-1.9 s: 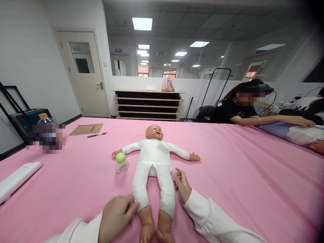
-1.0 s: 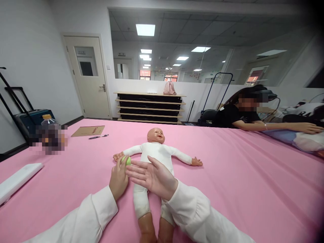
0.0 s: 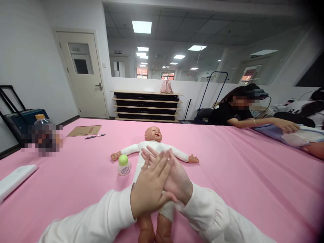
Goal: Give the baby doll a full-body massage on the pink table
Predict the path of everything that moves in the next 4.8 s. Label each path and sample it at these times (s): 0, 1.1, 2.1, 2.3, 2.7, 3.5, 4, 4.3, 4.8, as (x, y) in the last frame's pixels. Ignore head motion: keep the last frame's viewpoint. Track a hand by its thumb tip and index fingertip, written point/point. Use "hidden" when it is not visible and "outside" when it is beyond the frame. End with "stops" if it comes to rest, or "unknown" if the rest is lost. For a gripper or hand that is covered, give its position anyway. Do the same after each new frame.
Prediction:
left hand: (182, 197)/(175, 156) (154, 128)/(150, 125) (153, 129)/(151, 126) (153, 129)/(151, 126) (149, 128)/(151, 126) (152, 129)/(151, 126) (149, 128)/(150, 126) (147, 129)/(147, 125) (157, 140)/(149, 129)

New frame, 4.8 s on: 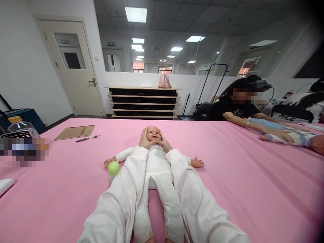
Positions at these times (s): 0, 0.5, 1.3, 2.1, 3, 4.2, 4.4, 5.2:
left hand: (156, 141)/(147, 128) (153, 140)/(146, 128) (155, 140)/(147, 128) (155, 141)/(146, 128) (154, 139)/(146, 128) (148, 135)/(147, 128) (148, 136)/(147, 128) (155, 139)/(147, 128)

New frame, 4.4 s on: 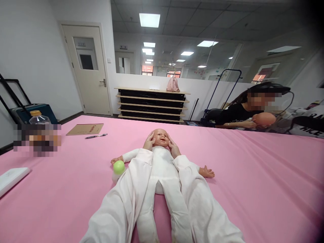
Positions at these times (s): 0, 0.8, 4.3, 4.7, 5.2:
left hand: (155, 139)/(155, 131) (162, 143)/(155, 131) outside (145, 217)/(148, 220) (142, 202)/(145, 203)
right hand: (167, 140)/(167, 133) (165, 141)/(167, 133) (240, 201)/(233, 195) (189, 186)/(184, 183) (183, 188)/(178, 183)

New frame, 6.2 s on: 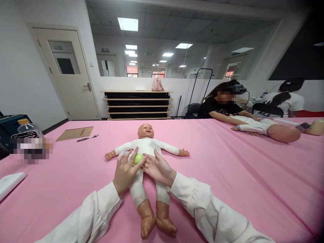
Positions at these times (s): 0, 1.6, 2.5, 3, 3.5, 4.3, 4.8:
small bottle with green cap: (135, 160) (120, 155) stops
left hand: (136, 164)/(145, 157) (158, 147)/(158, 131) (151, 150)/(155, 148) (145, 146)/(145, 141) (150, 153)/(154, 150) (144, 149)/(147, 149) (143, 147)/(144, 143)
right hand: (153, 148)/(140, 152) (147, 139)/(136, 135) (150, 149)/(145, 141) (151, 149)/(150, 142) (154, 150)/(149, 146) (149, 155)/(145, 152) (151, 151)/(149, 144)

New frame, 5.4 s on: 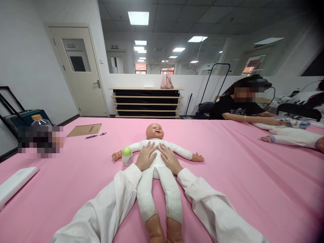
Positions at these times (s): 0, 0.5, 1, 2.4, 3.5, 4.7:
left hand: (157, 153)/(159, 146) (156, 156)/(160, 153) (150, 149)/(152, 145) (156, 153)/(157, 146) (160, 163)/(164, 163) (164, 165)/(171, 163)
right hand: (160, 154)/(156, 147) (160, 156)/(156, 153) (164, 152)/(162, 147) (161, 153)/(160, 145) (156, 143)/(152, 142) (163, 148)/(158, 144)

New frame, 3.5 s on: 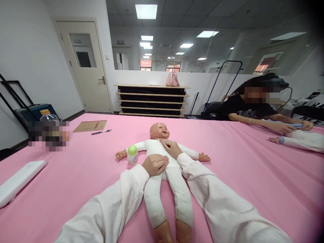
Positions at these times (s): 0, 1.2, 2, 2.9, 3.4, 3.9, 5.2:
left hand: (166, 164)/(170, 164) (171, 166)/(178, 165) (171, 170)/(173, 169) (170, 171)/(171, 169) (167, 162)/(172, 158) (156, 149)/(156, 141) (146, 147)/(144, 141)
right hand: (162, 143)/(158, 142) (170, 148)/(164, 144) (157, 152)/(154, 153) (166, 153)/(160, 150) (162, 145)/(156, 143) (164, 147)/(164, 143) (188, 150)/(186, 149)

